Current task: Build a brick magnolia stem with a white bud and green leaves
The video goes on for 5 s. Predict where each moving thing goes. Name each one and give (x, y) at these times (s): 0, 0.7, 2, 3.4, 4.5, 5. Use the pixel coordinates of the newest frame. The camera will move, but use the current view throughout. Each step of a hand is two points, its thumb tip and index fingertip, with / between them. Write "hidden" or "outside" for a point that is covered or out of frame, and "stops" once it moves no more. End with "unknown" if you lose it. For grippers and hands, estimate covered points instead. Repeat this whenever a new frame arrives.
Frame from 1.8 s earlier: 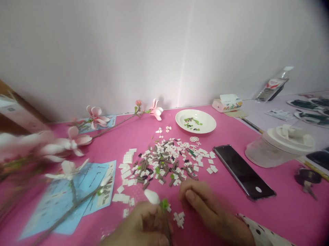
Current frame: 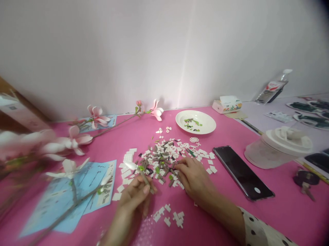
brick magnolia stem with white bud: (141, 172) (143, 172) (125, 168) (133, 170) stops
short brown connector with black pin: hidden hidden hidden (173, 178) (170, 186) (170, 189)
left hand: (151, 183)/(151, 185) (153, 186)/(153, 182) (138, 180)/(134, 179) (142, 181)/(140, 179) stops
right hand: (180, 170)/(174, 170) (180, 172)/(177, 175) (187, 168)/(183, 169) (176, 180)/(176, 179) (179, 184)/(176, 188) (174, 188)/(171, 189)

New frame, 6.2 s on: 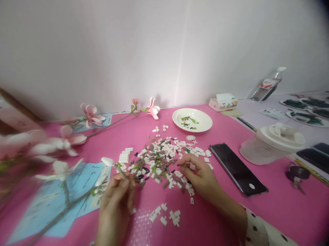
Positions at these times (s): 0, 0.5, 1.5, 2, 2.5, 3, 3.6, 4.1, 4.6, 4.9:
brick magnolia stem with white bud: (119, 169) (121, 169) (133, 170) (143, 177) (148, 183) (150, 193) (148, 192) (151, 194) (154, 201) (159, 207)
short brown connector with black pin: (180, 165) (169, 171) (168, 174) (164, 190) (161, 198) (162, 200) (163, 201) (163, 204) stops
left hand: (132, 179)/(129, 179) (134, 179)/(130, 179) (143, 182)/(142, 181) (155, 192)/(152, 190) (159, 198)/(156, 200) (159, 203)/(157, 208) (157, 203)/(155, 211) (157, 204)/(158, 212) (158, 206)/(160, 212) (158, 208)/(158, 218)
right hand: (182, 166)/(180, 165) (171, 172)/(171, 170) (169, 173)/(170, 176) (168, 186)/(165, 191) (167, 196)/(165, 200) (167, 197)/(165, 200) (165, 203)/(162, 198) (168, 202)/(163, 202) (166, 208)/(165, 207) (165, 208)/(164, 208)

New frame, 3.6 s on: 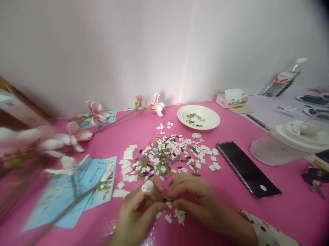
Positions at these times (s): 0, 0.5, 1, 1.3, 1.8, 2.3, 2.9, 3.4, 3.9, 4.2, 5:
brick magnolia stem with white bud: (153, 190) (155, 192) (159, 200) (164, 206) (166, 213) (160, 204) (155, 200) (128, 174) (123, 170) (123, 171) (130, 170)
short brown connector with black pin: (169, 200) (168, 203) (167, 205) (168, 205) (170, 205) (173, 204) (170, 203) (147, 179) (142, 177) (141, 175) (146, 178)
left hand: (162, 202)/(160, 210) (162, 202)/(163, 211) (163, 204)/(165, 210) (163, 207)/(163, 217) (162, 213)/(168, 215) (167, 209)/(168, 211) (163, 205)/(164, 207) (144, 184)/(140, 184) (140, 180)/(134, 182) (141, 179)/(136, 179) (145, 180)/(141, 177)
right hand: (171, 202)/(168, 197) (173, 201)/(168, 201) (171, 207)/(170, 206) (171, 207)/(169, 207) (170, 207)/(170, 208) (171, 210)/(170, 208) (173, 208)/(170, 202) (202, 149)/(195, 151) (192, 166)/(191, 169) (203, 170)/(202, 176) (193, 172)/(193, 176)

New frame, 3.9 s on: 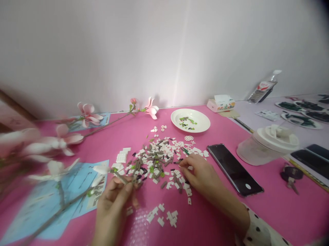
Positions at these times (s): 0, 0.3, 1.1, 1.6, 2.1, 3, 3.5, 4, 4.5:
brick magnolia stem with white bud: (116, 174) (115, 174) (122, 173) (118, 175) (121, 176) (141, 185) (146, 193) (149, 193) (147, 198)
short brown connector with black pin: (135, 180) (134, 178) (139, 181) (137, 180) (139, 182) (154, 193) (157, 197) (158, 199) (157, 200)
small black pin: hidden hidden hidden hidden hidden (162, 186) (162, 194) (163, 197) (162, 200)
left hand: (133, 183)/(126, 186) (133, 182)/(128, 182) (138, 182)/(134, 180) (136, 182)/(132, 181) (138, 183)/(134, 183) (155, 195)/(156, 192) (156, 199)/(159, 197) (156, 201)/(158, 202) (158, 203)/(160, 198)
right hand: (184, 167)/(183, 171) (194, 171)/(193, 177) (185, 174)/(185, 177) (183, 170)/(182, 173) (172, 168)/(168, 169) (170, 181)/(166, 186) (168, 191)/(163, 196) (167, 192)/(163, 198) (165, 196)/(162, 201)

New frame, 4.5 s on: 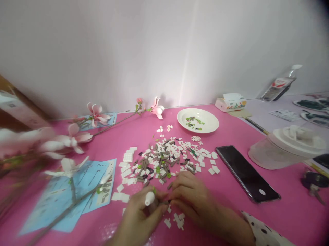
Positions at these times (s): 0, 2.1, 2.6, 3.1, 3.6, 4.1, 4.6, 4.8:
brick magnolia stem with white bud: (153, 199) (158, 209) (161, 212) (164, 214) (160, 207) (136, 181) (135, 179) (138, 179)
short brown connector with black pin: (164, 202) hidden hidden hidden hidden (148, 191) (147, 188) (149, 190)
small black pin: (169, 202) (168, 207) (170, 212) (172, 215) (168, 210) (154, 189) (152, 185) (155, 187)
left hand: (165, 204)/(166, 200) (166, 208)/(166, 215) (169, 213)/(164, 222) (171, 217)/(164, 231) (167, 211)/(169, 217) (153, 190)/(152, 196) (154, 188)/(151, 191) (154, 188)/(153, 192)
right hand: (173, 198)/(169, 203) (173, 206)/(172, 208) (174, 216)/(174, 213) (174, 220)/(174, 219) (170, 212)/(173, 213) (176, 179)/(173, 183) (174, 184)/(167, 185) (173, 185)/(169, 185)

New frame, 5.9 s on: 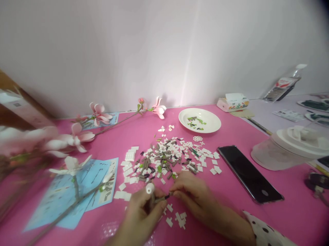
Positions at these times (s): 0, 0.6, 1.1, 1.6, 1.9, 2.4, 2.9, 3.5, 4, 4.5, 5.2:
brick magnolia stem with white bud: (152, 193) (158, 196) (162, 201) (156, 186) (157, 181) (160, 183) (160, 184) (160, 186) (161, 184) (163, 180) (161, 181)
short brown connector with black pin: (161, 199) (163, 200) (163, 201) (163, 201) (165, 200) (166, 201) (165, 203) (166, 204) (166, 205) stops
brown tube connector: (172, 194) (172, 196) (173, 196) (174, 197) (174, 197) hidden hidden hidden (173, 207) stops
left hand: (165, 199)/(165, 203) (165, 199)/(164, 209) (165, 201)/(160, 218) (168, 202)/(163, 211) (164, 201)/(159, 219) (165, 203)/(160, 219) (165, 203)/(160, 220) (166, 204)/(167, 220) unknown
right hand: (176, 189)/(173, 196) (175, 193)/(173, 199) (175, 197)/(174, 204) (175, 193)/(176, 204) (177, 191)/(181, 203) (179, 195)/(178, 206) (178, 197)/(178, 209) (177, 200)/(177, 210) (178, 201)/(183, 215) (180, 196)/(187, 212) (181, 199)/(181, 209)

